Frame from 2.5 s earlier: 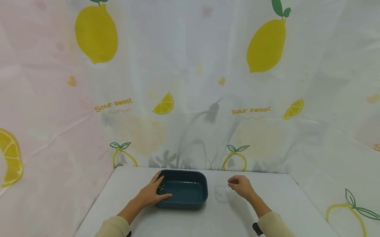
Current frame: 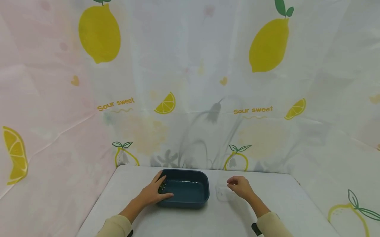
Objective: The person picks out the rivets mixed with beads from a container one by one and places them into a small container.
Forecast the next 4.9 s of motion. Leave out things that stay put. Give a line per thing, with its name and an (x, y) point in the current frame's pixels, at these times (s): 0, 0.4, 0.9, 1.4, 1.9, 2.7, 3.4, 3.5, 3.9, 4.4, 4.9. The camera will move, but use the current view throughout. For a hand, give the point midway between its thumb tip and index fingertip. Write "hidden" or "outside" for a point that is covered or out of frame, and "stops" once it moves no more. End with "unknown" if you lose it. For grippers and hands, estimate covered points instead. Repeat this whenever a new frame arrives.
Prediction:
right hand: (225, 185) (225, 185) (224, 185) (225, 185) (229, 179) (230, 179) (217, 177) (215, 177) (209, 177) (205, 178) (201, 177)

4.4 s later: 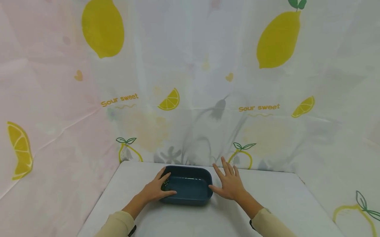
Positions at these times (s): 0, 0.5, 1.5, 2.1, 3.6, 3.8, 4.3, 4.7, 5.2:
right hand: (209, 176) (205, 175) (187, 176) (180, 179) (171, 179) (170, 178) (168, 179) (166, 180) (164, 184)

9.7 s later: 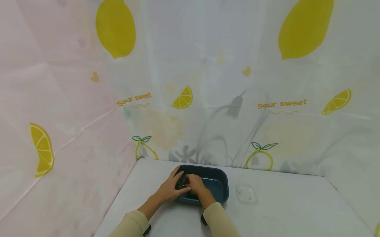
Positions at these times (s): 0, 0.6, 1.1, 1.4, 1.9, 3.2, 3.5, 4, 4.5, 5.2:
small metal rivet: hidden (185, 181) (186, 177) (193, 175) (203, 174) (226, 174) (230, 176) (234, 178) (239, 179) (243, 181)
right hand: (181, 184) (182, 182) (183, 178) (189, 177) (200, 175) (223, 176) (227, 177) (232, 180) (237, 180) (241, 182)

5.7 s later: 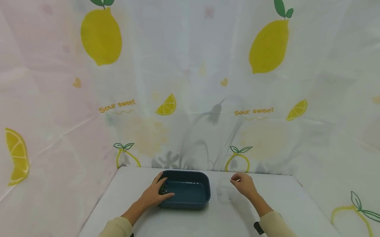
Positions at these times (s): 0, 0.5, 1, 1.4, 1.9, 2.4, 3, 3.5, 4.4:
right hand: (229, 181) (230, 185) (228, 187) (228, 188) (228, 188) (227, 188) (229, 182) (222, 167) (202, 173)

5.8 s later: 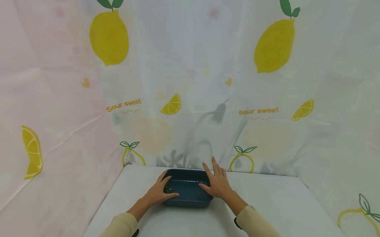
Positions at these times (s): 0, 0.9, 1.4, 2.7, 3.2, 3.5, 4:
right hand: (198, 175) (190, 177) (190, 179) (181, 180) (170, 182) stops

